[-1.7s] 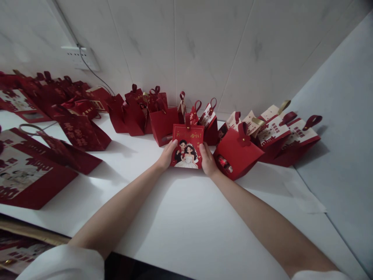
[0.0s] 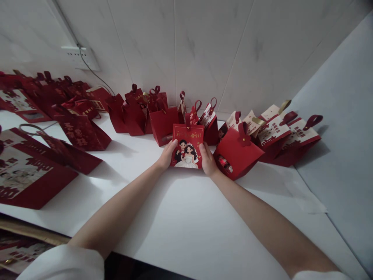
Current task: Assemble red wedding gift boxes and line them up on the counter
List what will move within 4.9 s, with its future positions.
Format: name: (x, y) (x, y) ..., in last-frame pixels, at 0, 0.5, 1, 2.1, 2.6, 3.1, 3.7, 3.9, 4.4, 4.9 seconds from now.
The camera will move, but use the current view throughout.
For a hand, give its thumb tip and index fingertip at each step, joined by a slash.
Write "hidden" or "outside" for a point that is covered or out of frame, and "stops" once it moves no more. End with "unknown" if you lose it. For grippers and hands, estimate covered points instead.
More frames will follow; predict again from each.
right hand: (201, 144)/(196, 143) (204, 144)/(196, 142) (192, 169)/(202, 135) (194, 154)/(191, 141) (194, 154)/(192, 141) (194, 154)/(192, 140) (194, 154)/(192, 140) (194, 154)/(192, 140) (194, 154)/(192, 140) (204, 157)/(194, 144)

